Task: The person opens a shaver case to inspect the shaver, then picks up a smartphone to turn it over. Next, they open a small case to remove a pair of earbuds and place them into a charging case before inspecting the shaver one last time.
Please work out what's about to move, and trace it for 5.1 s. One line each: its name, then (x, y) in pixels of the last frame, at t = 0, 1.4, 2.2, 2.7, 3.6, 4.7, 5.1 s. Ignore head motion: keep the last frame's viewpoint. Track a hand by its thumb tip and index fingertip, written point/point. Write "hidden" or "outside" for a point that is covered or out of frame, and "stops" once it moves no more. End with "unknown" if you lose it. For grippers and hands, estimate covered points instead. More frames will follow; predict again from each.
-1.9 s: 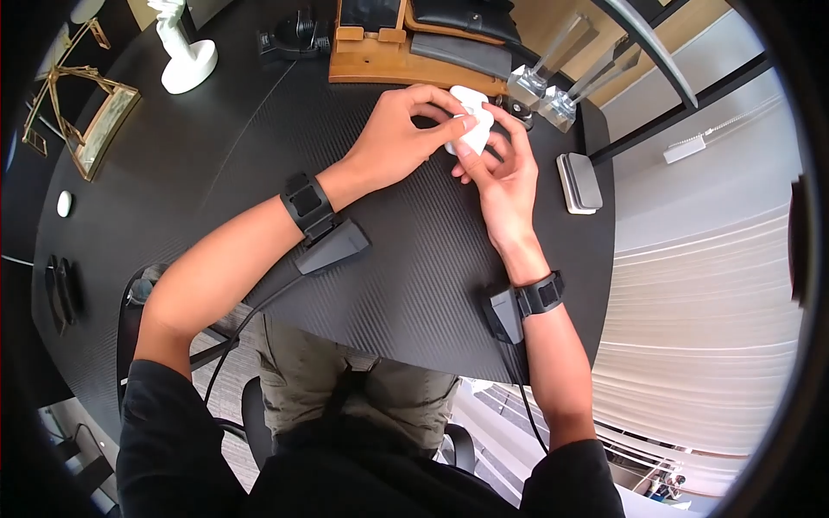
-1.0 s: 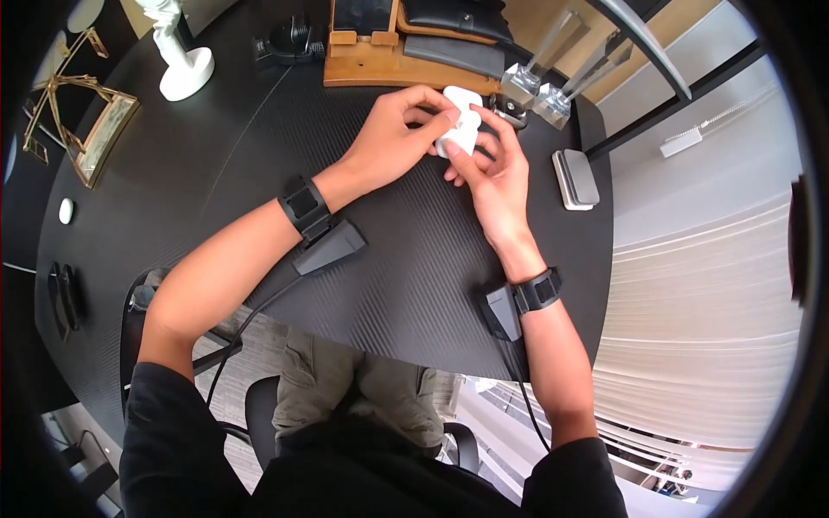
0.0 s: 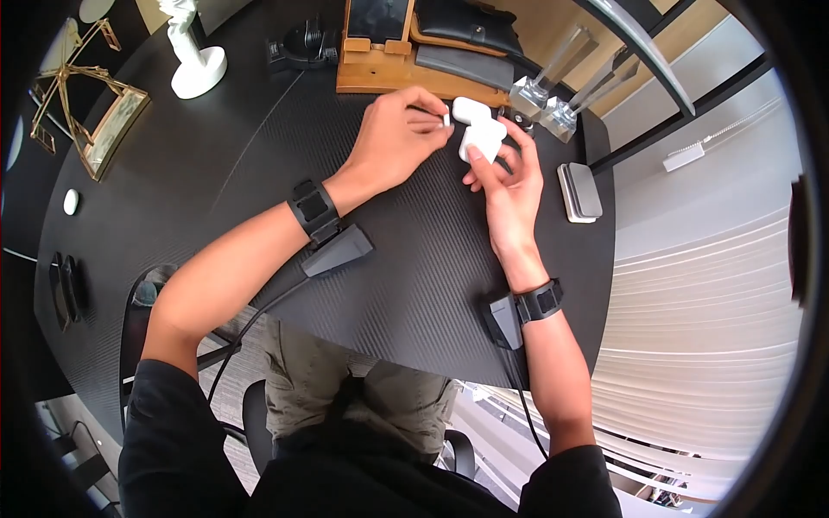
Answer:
white earbud charging case: (482, 141) (475, 139) (482, 138) (468, 145) (465, 147) (459, 149) (457, 150)
left hand: (447, 130)/(441, 115) (454, 109)/(455, 107) (470, 138)/(468, 130) (471, 145)/(471, 130) (470, 145)/(473, 132) (472, 151)/(472, 142) (470, 152)/(470, 142)
right hand: (472, 151)/(498, 121) (465, 158)/(491, 119) (468, 153)/(493, 117) (455, 161)/(475, 119) (454, 163)/(474, 120) (453, 167)/(470, 122) (452, 168)/(467, 122)

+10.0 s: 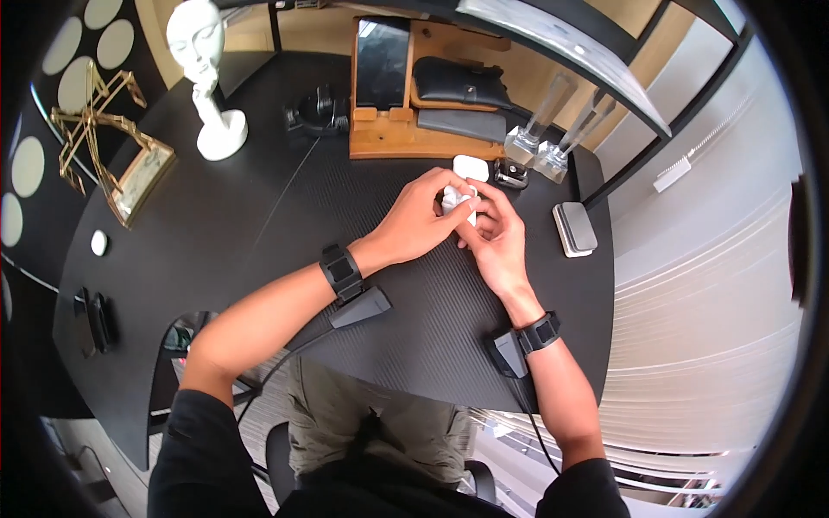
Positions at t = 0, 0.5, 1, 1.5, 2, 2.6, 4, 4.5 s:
white earbud charging case: (461, 205) (468, 207) (473, 202) (471, 202) (477, 198) (480, 192) (474, 199) (475, 207)
left hand: (472, 206)/(466, 197) (465, 189)/(462, 181) (465, 190)/(464, 180) (460, 180)/(461, 173) (470, 191)/(469, 174) (467, 202)/(471, 169) (468, 203)/(476, 171) (472, 211)/(477, 179)
right hand: (455, 221)/(468, 183) (457, 218)/(473, 184) (465, 215)/(481, 182) (465, 215)/(481, 183) (471, 211)/(487, 178) (493, 196)/(494, 186) (494, 195)/(491, 190) (497, 193)/(492, 195)

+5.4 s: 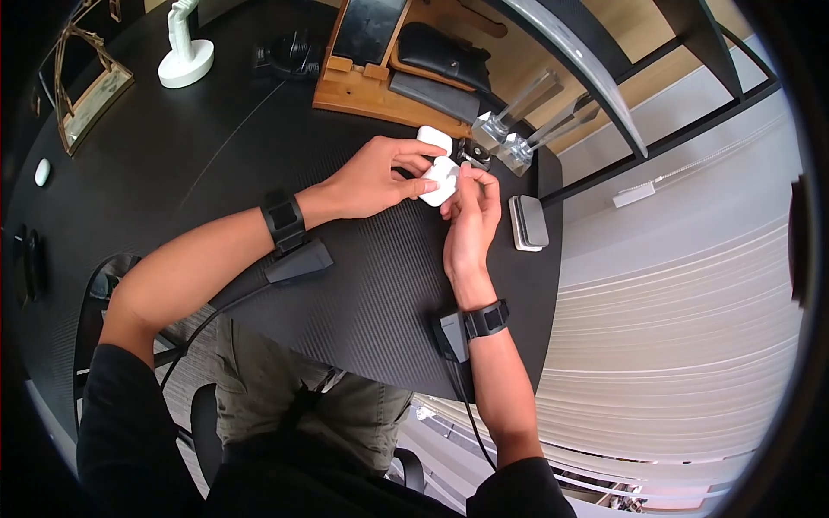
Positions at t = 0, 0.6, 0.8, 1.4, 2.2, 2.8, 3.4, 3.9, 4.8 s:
white earbud charging case: (439, 181) (433, 180) (433, 181) (430, 180) (428, 182) (431, 168) (435, 165) (440, 180) (428, 175)
left hand: (433, 189)/(443, 153) (432, 198)/(441, 154) (432, 198)/(441, 155) (435, 198)/(441, 158) (431, 202)/(439, 160) (432, 189)/(444, 147) (434, 184)/(438, 140) (433, 166)/(437, 146) (435, 155)/(427, 159)
right hand: (465, 169)/(464, 173) (457, 170)/(461, 172) (457, 170)/(461, 173) (453, 171)/(458, 172) (450, 172)/(454, 172) (450, 174)/(451, 172) (468, 173)/(463, 171) (435, 184)/(448, 166) (421, 189)/(456, 162)

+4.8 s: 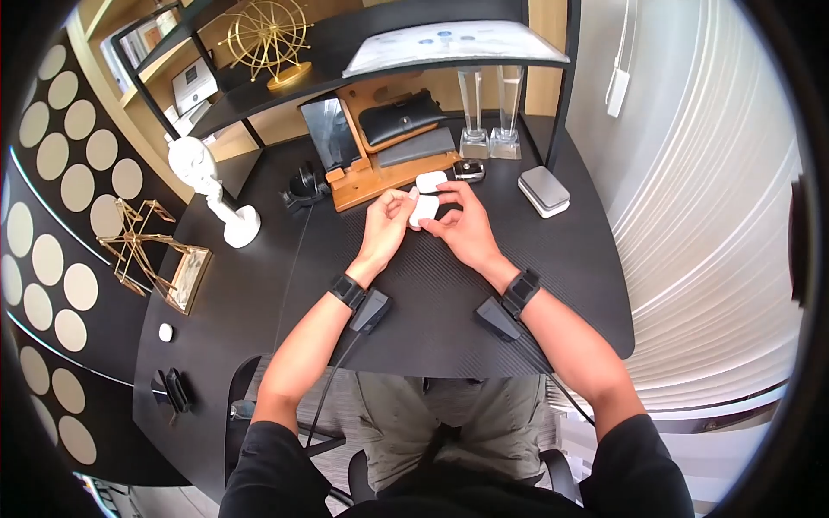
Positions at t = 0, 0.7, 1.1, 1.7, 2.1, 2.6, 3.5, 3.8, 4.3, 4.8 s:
white earbud charging case: (424, 211) (417, 217) (430, 244) (436, 250) (441, 244) (431, 220) (430, 210) stops
left hand: (417, 196)/(418, 201) (405, 205)/(414, 213) (412, 245)/(422, 249) (414, 251)/(422, 267) (417, 255)/(409, 258) (408, 213)/(420, 224) (411, 197)/(412, 194) (405, 193)/(410, 187) (425, 208)/(421, 197) (399, 191)/(403, 187)
right hand: (423, 224)/(439, 190) (424, 235)/(431, 227) (426, 275)/(435, 265) (430, 287)/(435, 273) (433, 276)/(439, 264) (424, 251)/(421, 236) (428, 221)/(429, 206) stops

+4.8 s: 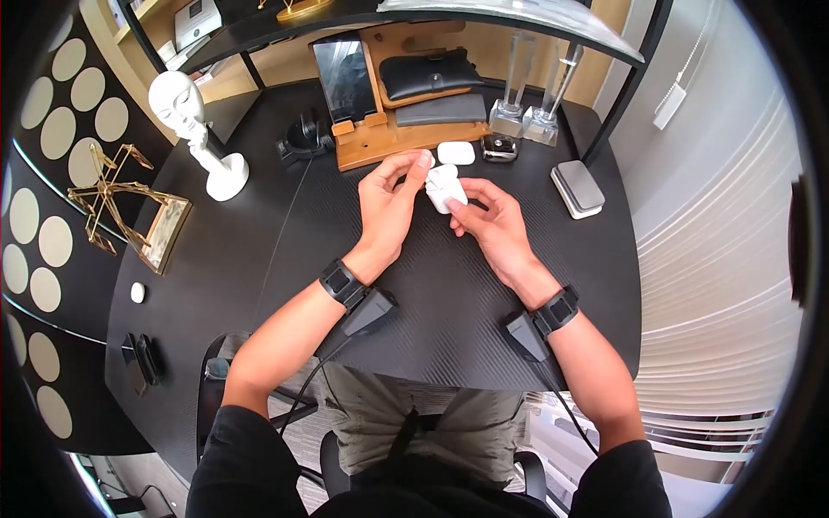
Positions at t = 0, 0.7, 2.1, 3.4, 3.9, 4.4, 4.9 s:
white earbud charging case: (446, 189) (447, 185) hidden (526, 174) stops
glossy black earbud case: (499, 148) (499, 148) (495, 154) (466, 188) (455, 189) (457, 191) (452, 187)
left hand: (426, 161)/(429, 156) (451, 182)/(447, 161) (438, 179)/(438, 172) (447, 180)/(455, 176) (439, 170)/(452, 183) (451, 178)/(454, 172) (430, 164)/(443, 160)
right hand: (450, 205)/(449, 187) (454, 204)/(452, 184) (492, 165)/(485, 131) (459, 192)/(450, 179) (455, 197)/(451, 184) (453, 199)/(450, 177) (449, 203)/(455, 182)

